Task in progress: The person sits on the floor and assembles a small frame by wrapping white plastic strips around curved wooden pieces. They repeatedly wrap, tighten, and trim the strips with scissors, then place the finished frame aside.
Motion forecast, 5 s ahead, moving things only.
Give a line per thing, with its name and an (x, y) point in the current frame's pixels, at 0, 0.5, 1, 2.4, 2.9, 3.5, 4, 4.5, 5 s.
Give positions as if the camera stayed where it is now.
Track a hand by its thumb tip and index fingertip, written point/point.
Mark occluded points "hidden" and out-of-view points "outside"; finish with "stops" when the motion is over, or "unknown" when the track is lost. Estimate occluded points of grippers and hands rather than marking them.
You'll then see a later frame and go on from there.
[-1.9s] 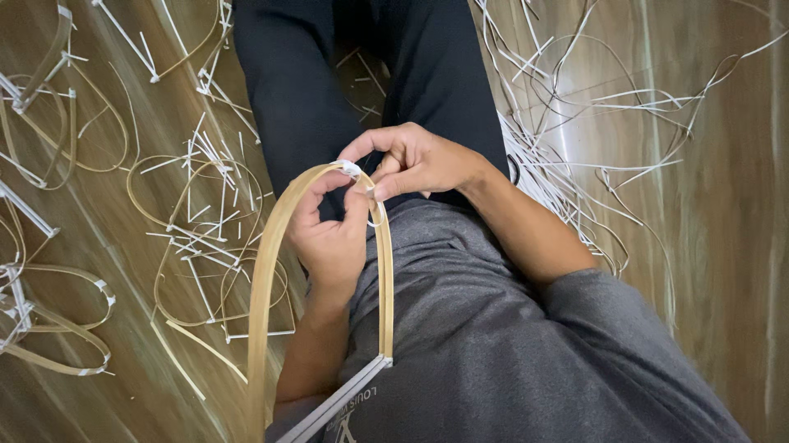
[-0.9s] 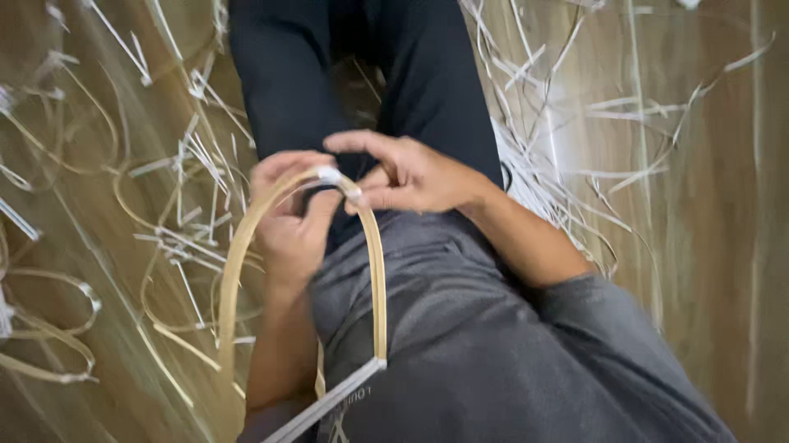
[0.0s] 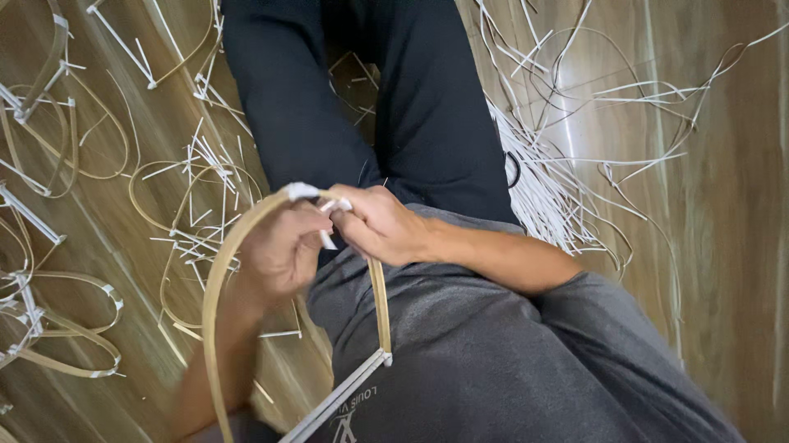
curved wooden frame with white bindings: (277, 199) (258, 197) (230, 181) (63, 154) (6, 202) (197, 147) (212, 138) (195, 136) (225, 128)
black scissors: (513, 170) (513, 170) (513, 170) (510, 157) (551, 142) (390, 201) (315, 195) (338, 162) (284, 188)
short white plastic strip: (328, 228) (317, 210) (202, 178) (117, 70) (52, 125) (246, 79) (264, 86) (254, 76) (304, 180)
left hand: (332, 229)/(332, 223) (279, 191)/(285, 187) (346, 247)/(362, 251) (119, 242)/(103, 208) (95, 265)/(58, 224) (223, 233)/(226, 196) (243, 220)/(242, 190) (197, 211)/(203, 170) (205, 200)/(221, 172)
right hand: (335, 211)/(319, 215) (334, 210)/(316, 207) (300, 208)/(277, 160) (500, 164)/(525, 148) (539, 162)/(547, 144) (368, 211)/(390, 181) (334, 201)/(323, 156) (334, 178)/(336, 134) (323, 189)/(307, 140)

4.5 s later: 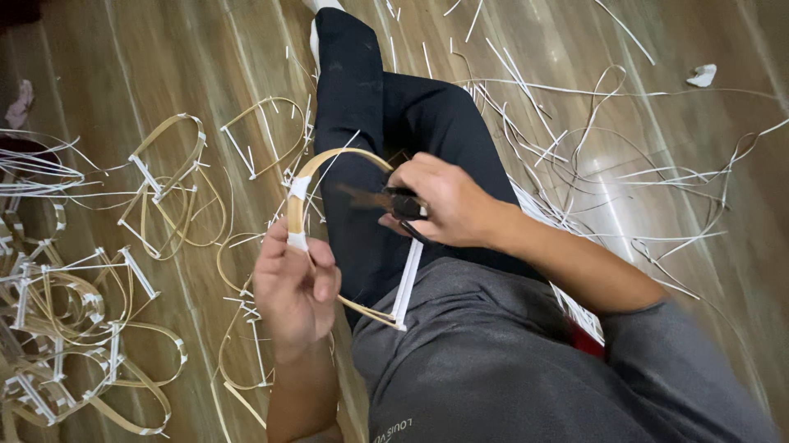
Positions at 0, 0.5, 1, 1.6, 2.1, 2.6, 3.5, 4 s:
curved wooden frame with white bindings: (298, 192) (316, 190) (324, 205) (390, 191) (360, 216) (341, 215) (331, 248) (327, 253)
black scissors: (394, 202) (355, 223) (441, 214) (438, 150) (540, 148) (531, 249) (538, 264) (538, 264)
short white plastic strip: (330, 166) (358, 247) (400, 79) stops
left hand: (291, 243)/(299, 216) (294, 240)/(308, 219) (286, 249)/(305, 227) (397, 256)/(383, 237) (329, 285)/(342, 288) (327, 279)/(338, 279) (303, 285)/(318, 298) (296, 285)/(316, 295)
right hand: (388, 226)/(392, 192) (379, 237)/(371, 197) (409, 230)/(426, 216) (404, 218)/(422, 200) (515, 149)/(526, 155) (531, 246)/(533, 240) (553, 130)/(561, 118) (544, 100)/(550, 87)

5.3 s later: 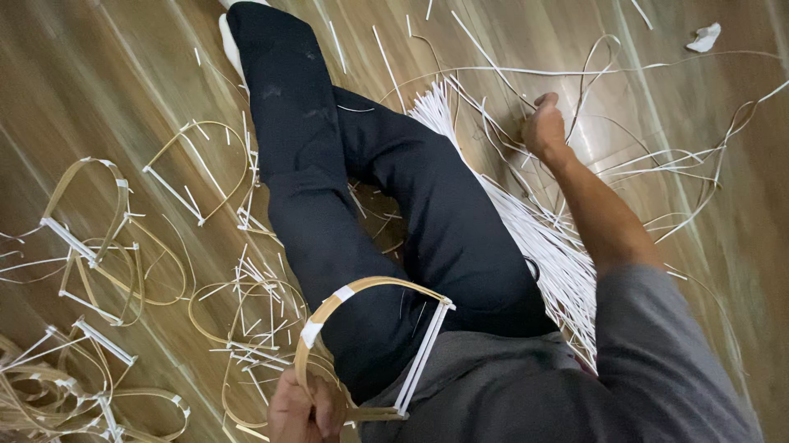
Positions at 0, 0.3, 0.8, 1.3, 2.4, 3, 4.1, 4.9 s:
curved wooden frame with white bindings: (314, 327) (317, 316) (317, 312) (354, 333) (282, 338) (324, 335) (391, 340) (383, 355)
long white plastic strip: (496, 68) (490, 59) (463, 44) outside (345, 405) (414, 354) (397, 390) (408, 414)
left hand: (293, 384)/(316, 388) (292, 372)/(314, 371) (305, 380)/(316, 377) (362, 393)/(366, 390) (282, 396)/(305, 404) (321, 393)/(340, 395) (370, 391)/(378, 397) (367, 423)/(373, 411)
right hand: (520, 103)/(538, 82) (530, 108)/(544, 85) (513, 189)/(528, 150) outside/(392, 438) (463, 416)/(461, 398) (476, 336)/(462, 282) (417, 416)/(417, 413) (418, 430)/(427, 430)

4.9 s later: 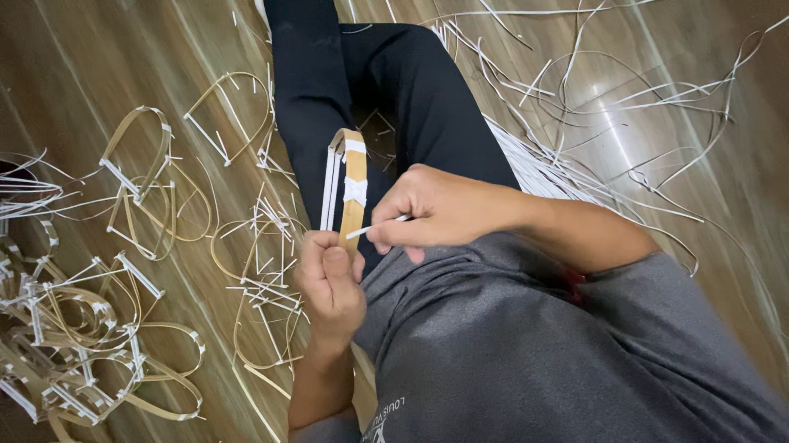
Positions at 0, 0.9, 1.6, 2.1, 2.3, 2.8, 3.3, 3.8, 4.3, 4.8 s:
curved wooden frame with white bindings: (354, 190) (357, 194) (347, 185) (355, 193) (420, 207) (381, 182) (351, 158) (415, 162) (312, 160) (340, 179)
long white plastic strip: (370, 229) (352, 243) (347, 234) (349, 245) (362, 240) (335, 222) (295, 218) (300, 277) (338, 231) (338, 268)
left hand: (335, 243)/(345, 250) (332, 244)/(341, 255) (320, 236)/(333, 253) (335, 243)/(354, 259) (375, 250)/(390, 271) (341, 235)/(364, 243) (359, 232)/(373, 231) (393, 237)/(397, 234) (289, 211)/(301, 223) (322, 230)/(328, 241)
right hand: (376, 236)/(390, 255) (370, 250)/(371, 258) (372, 224)/(369, 232) (364, 224)/(364, 238) (351, 238)/(351, 237) (334, 219)/(322, 207) (355, 247)/(337, 209) (335, 285)/(332, 269) (364, 280)/(350, 271) (363, 253)/(367, 241)

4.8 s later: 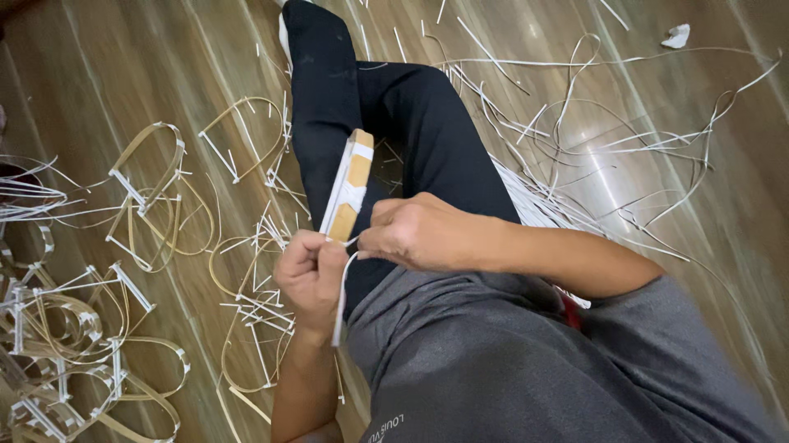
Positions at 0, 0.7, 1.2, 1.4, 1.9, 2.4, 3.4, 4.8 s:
curved wooden frame with white bindings: (351, 194) (377, 189) (430, 215) (408, 208) (351, 146) (320, 150) (342, 185) (386, 165)
long white plastic strip: (345, 277) (380, 243) (369, 247) (347, 243) (241, 234) (357, 230) (358, 246) (318, 275)
left hand: (331, 241)/(335, 252) (364, 240)/(362, 250) (384, 268)/(395, 273) (366, 259)/(383, 263) (354, 238)/(360, 230) (341, 225)/(331, 229) (335, 242)/(332, 255) (372, 241)/(371, 226)
right hand: (370, 264)/(374, 254) (382, 268)/(373, 246) (352, 234)/(349, 234) (330, 233)/(327, 230) (366, 254)/(351, 215) (370, 260)/(363, 246) (365, 264)/(355, 234) (351, 275)/(325, 262)

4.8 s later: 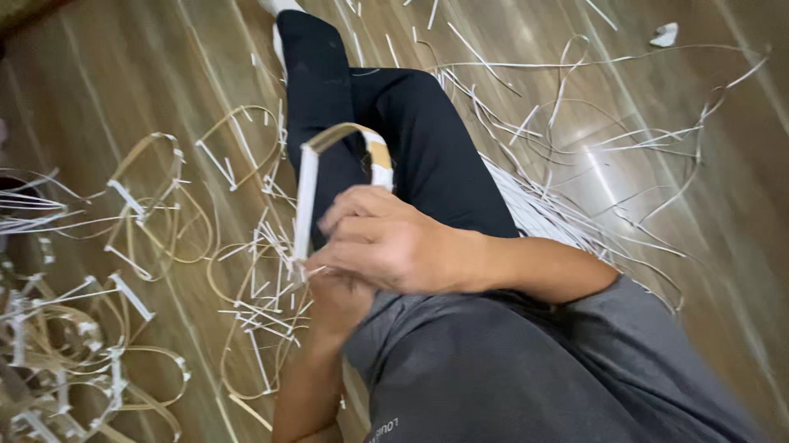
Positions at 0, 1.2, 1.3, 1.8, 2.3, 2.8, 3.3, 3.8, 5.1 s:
curved wooden frame with white bindings: (376, 166) (345, 168) (335, 171) (410, 208) (378, 142) (330, 168) (327, 182) (351, 192) (391, 304)
long white plastic strip: (308, 274) (369, 229) (353, 231) (343, 249) (319, 270) (353, 230) (342, 246) (381, 252) (417, 229)
left hand: (364, 242)/(362, 227) (341, 228)/(339, 248) (337, 230)/(333, 250) (358, 266)/(381, 263) (377, 240)/(381, 228) (333, 236)/(334, 243) (310, 242)/(319, 260) (347, 243)/(342, 248) (378, 209)/(371, 183)
right hand: (341, 274)/(315, 261) (367, 251)/(353, 222) (364, 242)/(361, 234) (334, 246)/(332, 232) (370, 274)/(342, 235) (372, 242)/(357, 239) (377, 252)/(353, 228) (360, 247)/(383, 241) (385, 208)/(372, 207)

